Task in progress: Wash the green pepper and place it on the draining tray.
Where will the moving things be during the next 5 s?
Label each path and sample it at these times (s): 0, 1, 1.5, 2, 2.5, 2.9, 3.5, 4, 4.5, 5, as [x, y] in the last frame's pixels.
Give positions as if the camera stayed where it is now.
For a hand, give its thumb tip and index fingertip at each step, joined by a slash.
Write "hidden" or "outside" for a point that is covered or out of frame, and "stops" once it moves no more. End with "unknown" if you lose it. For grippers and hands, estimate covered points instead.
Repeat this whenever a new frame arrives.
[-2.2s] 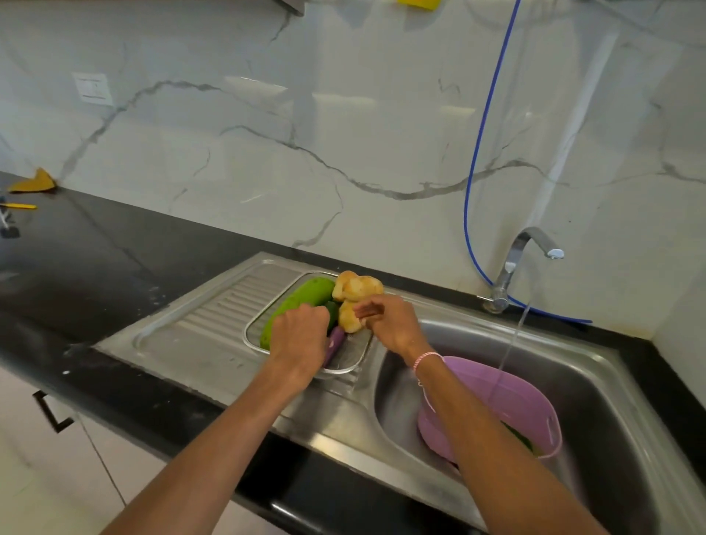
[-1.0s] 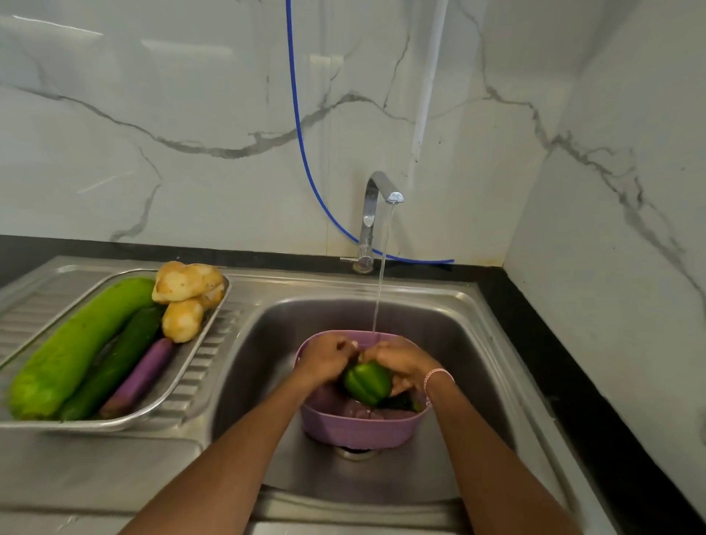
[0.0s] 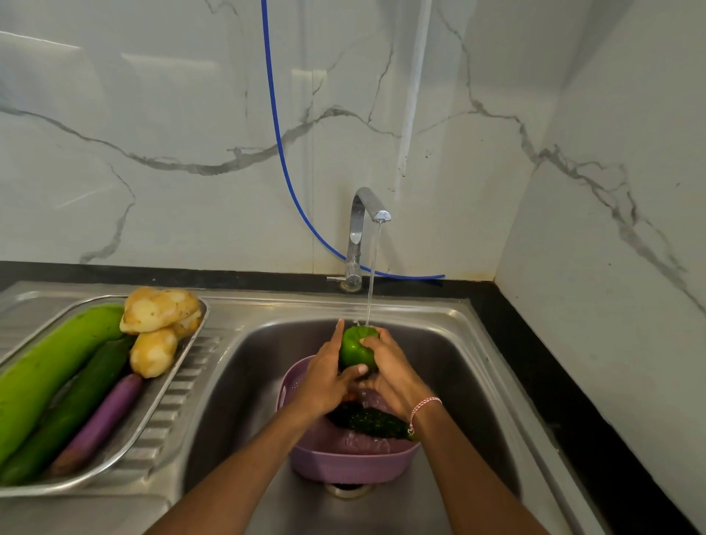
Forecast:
green bell pepper: [359, 347] [362, 350] [361, 343] [357, 352] [354, 352] [356, 352] [355, 358] [356, 356] [352, 358] [368, 372]
left hand: [366, 367]/[341, 319] [357, 367]/[356, 332] [342, 350]/[346, 333] [356, 344]/[362, 333] [356, 343]/[360, 327] [362, 354]/[343, 324] [350, 378]/[352, 327] [348, 379]/[357, 325] [353, 367]/[344, 325] [371, 381]/[366, 338]
right hand: [362, 340]/[358, 331] [361, 335]/[362, 334] [363, 338]/[362, 323] [351, 341]/[362, 339] [356, 338]/[353, 329] [364, 331]/[364, 328] [365, 337]/[354, 336] [367, 325]/[362, 338] [347, 342]/[346, 334] [373, 330]/[367, 342]

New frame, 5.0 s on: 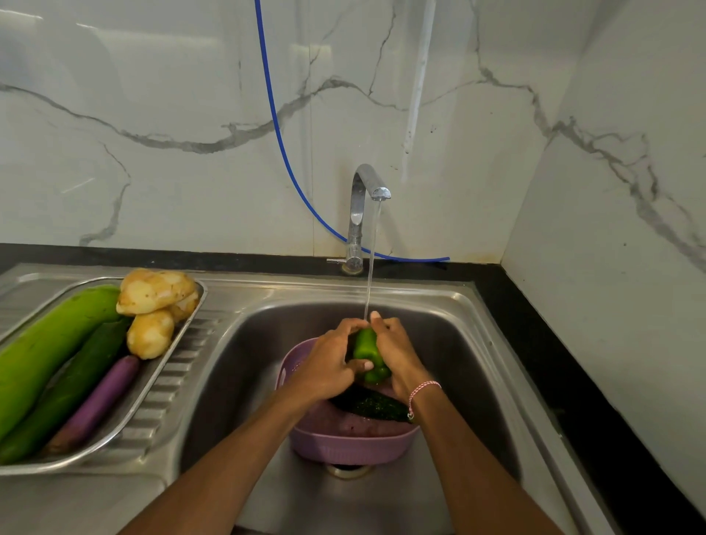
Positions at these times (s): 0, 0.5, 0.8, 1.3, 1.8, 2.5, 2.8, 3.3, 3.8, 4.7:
green bell pepper: [368, 355] [353, 335] [353, 336] [357, 345] [354, 343] [346, 339] [363, 348] [349, 340] [363, 349] [349, 345]
left hand: [371, 364]/[366, 321] [357, 331]/[359, 317] [358, 333]/[358, 317] [358, 356]/[356, 313] [353, 352]/[352, 309] [348, 349]/[348, 309] [363, 366]/[368, 317] [354, 347]/[355, 310] [366, 369]/[361, 319] [355, 360]/[350, 312]
right hand: [374, 313]/[368, 325] [353, 310]/[350, 315] [353, 308]/[349, 315] [372, 322]/[354, 320] [365, 323]/[357, 317] [355, 318]/[344, 311] [381, 327]/[366, 325] [351, 322]/[343, 323] [370, 327]/[364, 329] [359, 328]/[353, 326]

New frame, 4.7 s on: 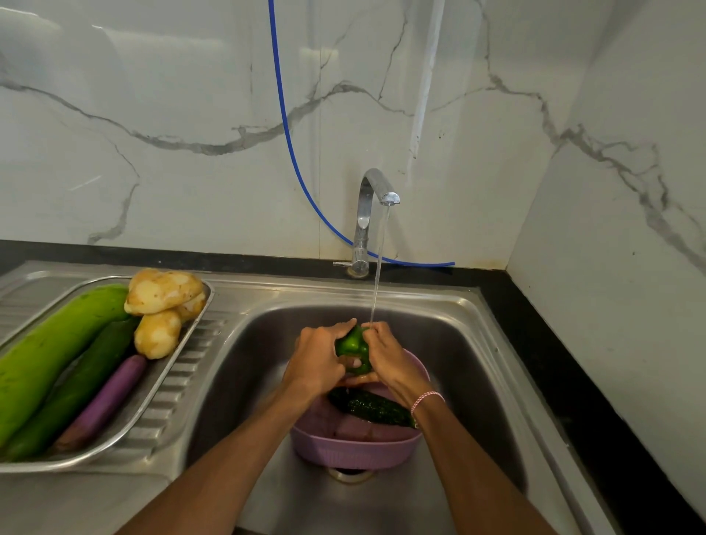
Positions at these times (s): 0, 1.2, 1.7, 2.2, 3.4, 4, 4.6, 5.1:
green bell pepper: [354, 349] [372, 360] [355, 344] [364, 345] [352, 344] [358, 344] [357, 342] [369, 342]
left hand: [359, 363]/[356, 315] [368, 367]/[376, 328] [356, 346]/[356, 324] [349, 354]/[367, 321] [375, 373]/[352, 324] [376, 371]/[357, 322] [365, 343]/[355, 311] [361, 328]/[370, 337]
right hand: [364, 332]/[359, 329] [387, 324]/[380, 332] [357, 322]/[348, 320] [382, 324]/[363, 322] [353, 346]/[353, 325] [361, 322]/[346, 315] [362, 321]/[351, 315] [378, 310]/[358, 330]

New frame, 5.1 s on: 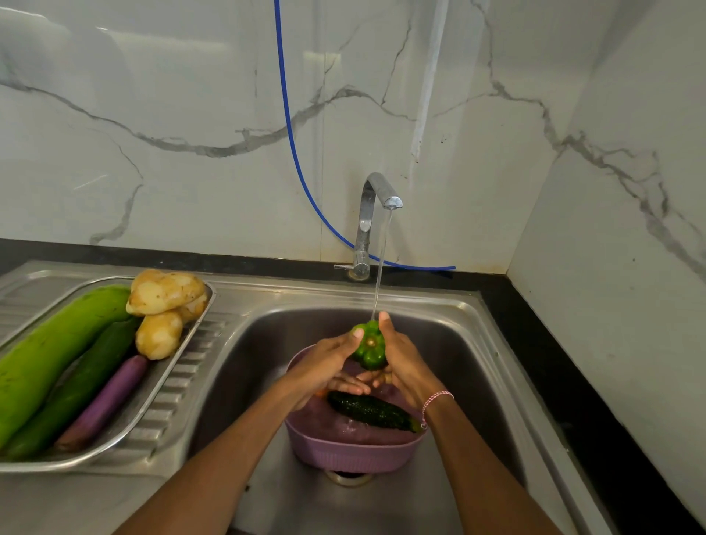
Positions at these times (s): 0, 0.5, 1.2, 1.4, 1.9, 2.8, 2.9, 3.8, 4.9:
green bell pepper: [370, 345] [361, 347] [359, 343] [361, 340] [361, 351] [358, 369] [359, 366] [341, 341] [122, 391]
left hand: [362, 332]/[371, 340] [357, 328]/[355, 342] [351, 323]/[345, 348] [357, 325]/[346, 352] [347, 316]/[336, 364] [330, 350]/[337, 365] [334, 352]/[342, 365] [309, 326]/[302, 360] [67, 417]/[60, 386]
right hand: [379, 313]/[359, 333] [372, 331]/[360, 336] [372, 326]/[357, 329] [374, 320]/[363, 332] [379, 330]/[352, 382] [327, 368]/[359, 354] [334, 373]/[358, 348] [311, 355]/[338, 317] [49, 431]/[109, 364]

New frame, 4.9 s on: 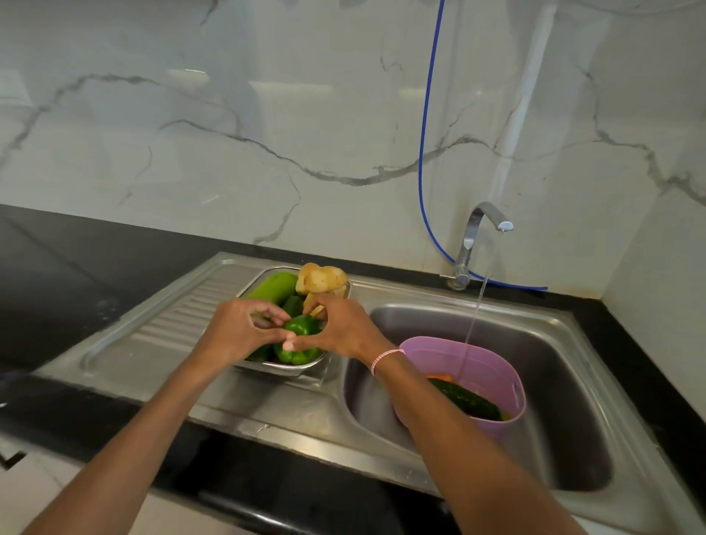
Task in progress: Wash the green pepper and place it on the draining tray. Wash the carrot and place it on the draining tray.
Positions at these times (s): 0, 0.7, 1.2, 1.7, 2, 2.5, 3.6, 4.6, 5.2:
small orange carrot: [439, 378] [439, 378] [439, 378] [442, 376] [440, 371] [463, 344] [450, 351] [465, 333] [454, 338]
left hand: [293, 341]/[288, 323] [378, 293]/[370, 301] [425, 365]/[424, 363] [434, 372]/[431, 367] [427, 374]/[431, 364] [449, 352]/[450, 351] [440, 351]/[449, 340] [459, 349]/[461, 335] [440, 332]/[448, 332]
right hand: [285, 346]/[305, 317] [402, 312]/[402, 318] [458, 370]/[457, 376] [447, 377]/[449, 382] [449, 373]/[443, 371] [455, 339]/[463, 339] [444, 359]/[454, 351] [465, 324]/[463, 318] [464, 334]/[455, 333]

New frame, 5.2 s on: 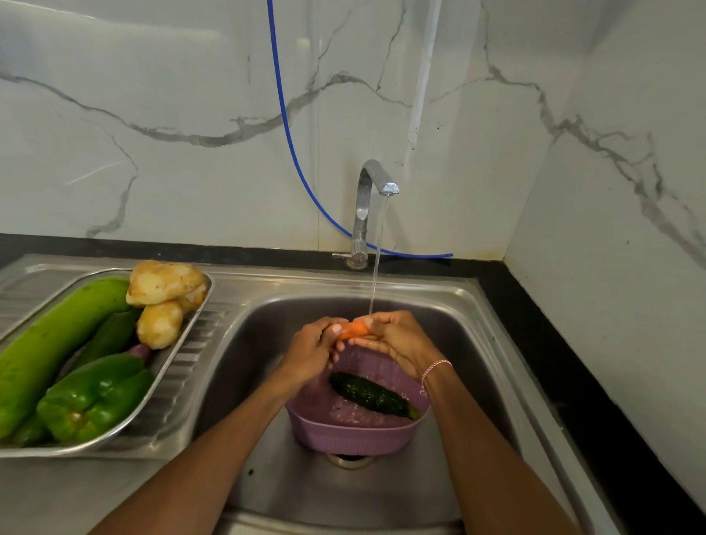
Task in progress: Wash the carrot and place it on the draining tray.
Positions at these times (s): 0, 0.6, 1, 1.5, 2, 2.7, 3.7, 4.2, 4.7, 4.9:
small orange carrot: [353, 330] [356, 323] [356, 323] [349, 327] [356, 326] [359, 338] [371, 338] [363, 340] [364, 352] [364, 345]
left hand: [336, 326]/[347, 324] [355, 338]/[353, 306] [347, 339]/[353, 342] [346, 352]/[348, 330] [340, 336]/[356, 352] [340, 324]/[343, 321] [357, 346]/[357, 334] [360, 359]/[357, 332] [344, 354]/[355, 351] [341, 366]/[357, 353]
right hand: [364, 324]/[355, 324] [372, 304]/[359, 309] [366, 297]/[354, 304] [366, 302]/[345, 312] [356, 313]/[350, 299] [353, 336]/[356, 325] [360, 320]/[355, 311] [361, 312]/[353, 312] [371, 355]/[378, 342] [366, 351]/[369, 337]

